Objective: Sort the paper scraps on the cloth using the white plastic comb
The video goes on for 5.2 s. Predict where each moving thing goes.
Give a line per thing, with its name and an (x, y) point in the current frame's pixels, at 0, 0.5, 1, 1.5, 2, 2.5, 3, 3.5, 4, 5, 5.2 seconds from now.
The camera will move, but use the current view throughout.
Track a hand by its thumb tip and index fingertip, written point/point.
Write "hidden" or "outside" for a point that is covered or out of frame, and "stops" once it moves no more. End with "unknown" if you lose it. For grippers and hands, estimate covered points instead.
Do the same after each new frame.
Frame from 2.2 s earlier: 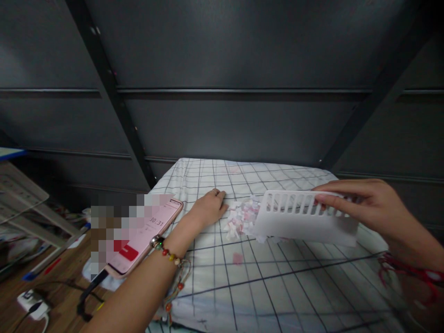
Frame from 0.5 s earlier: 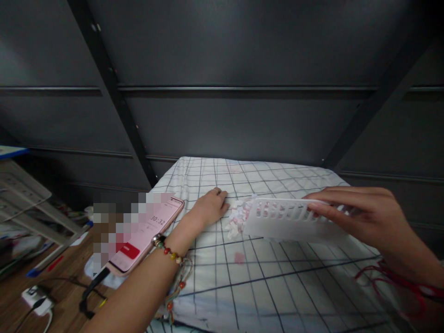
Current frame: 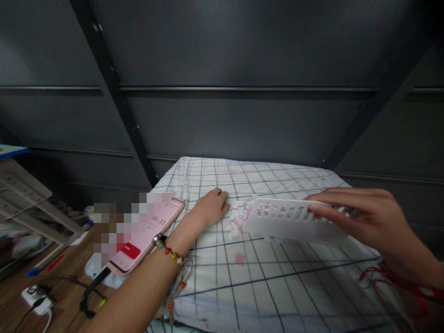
white plastic comb: (298, 219) (301, 219) (309, 220) (313, 218) (309, 221) (314, 217) (309, 222) (323, 225) (324, 225) (324, 221) (321, 225)
right hand: (310, 206)/(307, 211) (314, 204)/(310, 207) (321, 202)/(317, 207) (325, 200)/(322, 204) (325, 203)/(321, 206) (326, 201)/(321, 203) (324, 206)/(321, 209) (335, 205)/(333, 209) (342, 206)/(338, 208) (342, 202)/(340, 206) (334, 206)/(331, 210)

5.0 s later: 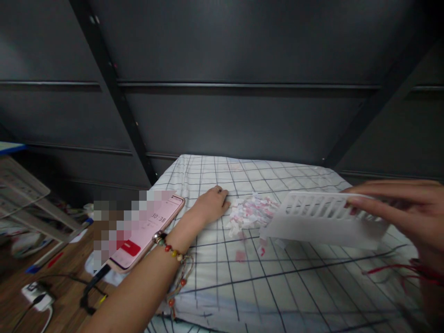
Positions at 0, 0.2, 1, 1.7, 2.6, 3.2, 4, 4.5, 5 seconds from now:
white plastic comb: (326, 218) (323, 223) (321, 214) (300, 218) (301, 219) (303, 218) (303, 210) (302, 217) (304, 221)
right hand: (345, 200)/(342, 203) (337, 204)/(333, 208) (339, 196)/(338, 198) (313, 203)/(311, 207) (316, 205)/(314, 208) (323, 202)/(319, 205) (324, 196)/(321, 198) (318, 202)/(316, 206) (321, 205)/(319, 208)

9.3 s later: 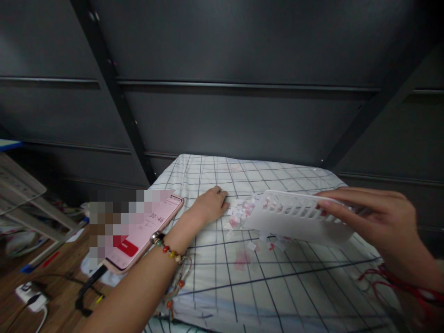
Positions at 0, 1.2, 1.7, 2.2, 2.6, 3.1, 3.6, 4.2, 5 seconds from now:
white plastic comb: (301, 216) (307, 224) (302, 218) (308, 218) (288, 218) (298, 225) (288, 214) (292, 222) (306, 232)
right hand: (317, 202)/(316, 204) (320, 206)/(319, 209) (317, 204)/(315, 206) (325, 203)/(322, 207) (309, 205)/(306, 210) (313, 207)/(309, 209) (308, 203)/(303, 206) (303, 205)/(300, 209) (317, 210)/(315, 214)

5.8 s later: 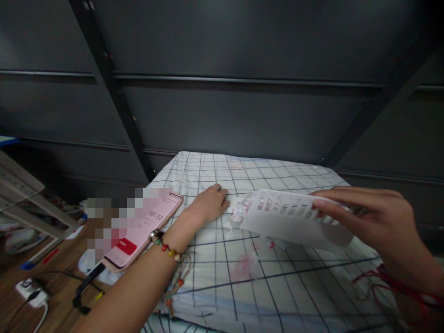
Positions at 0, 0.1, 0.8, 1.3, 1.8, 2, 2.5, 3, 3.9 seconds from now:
white plastic comb: (298, 219) (296, 221) (293, 221) (297, 224) (296, 217) (295, 225) (302, 229) (294, 225) (291, 217)
right hand: (314, 204)/(310, 206) (313, 204)/(309, 207) (309, 207)/(302, 211) (318, 207)/(314, 213) (315, 206)/(309, 210) (316, 208)/(312, 215) (319, 210)/(317, 214) (312, 208)/(309, 212) (305, 203)/(300, 206)

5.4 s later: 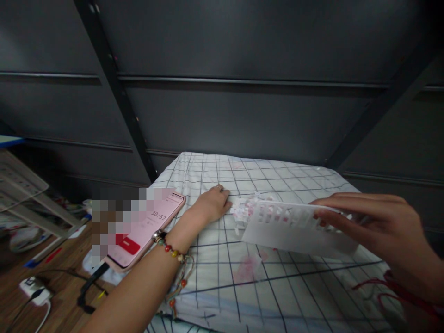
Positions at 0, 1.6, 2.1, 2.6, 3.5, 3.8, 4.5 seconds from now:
white plastic comb: (300, 228) (322, 239) outside outside hidden outside (345, 257)
left hand: (230, 202)/(228, 197) (228, 202)/(228, 195) (229, 213)/(228, 204) (197, 261)/(202, 238) (195, 263)/(203, 240) (201, 256)/(207, 237) (221, 239)/(216, 209)
right hand: (316, 208)/(311, 216) (359, 232)/(335, 231) unknown

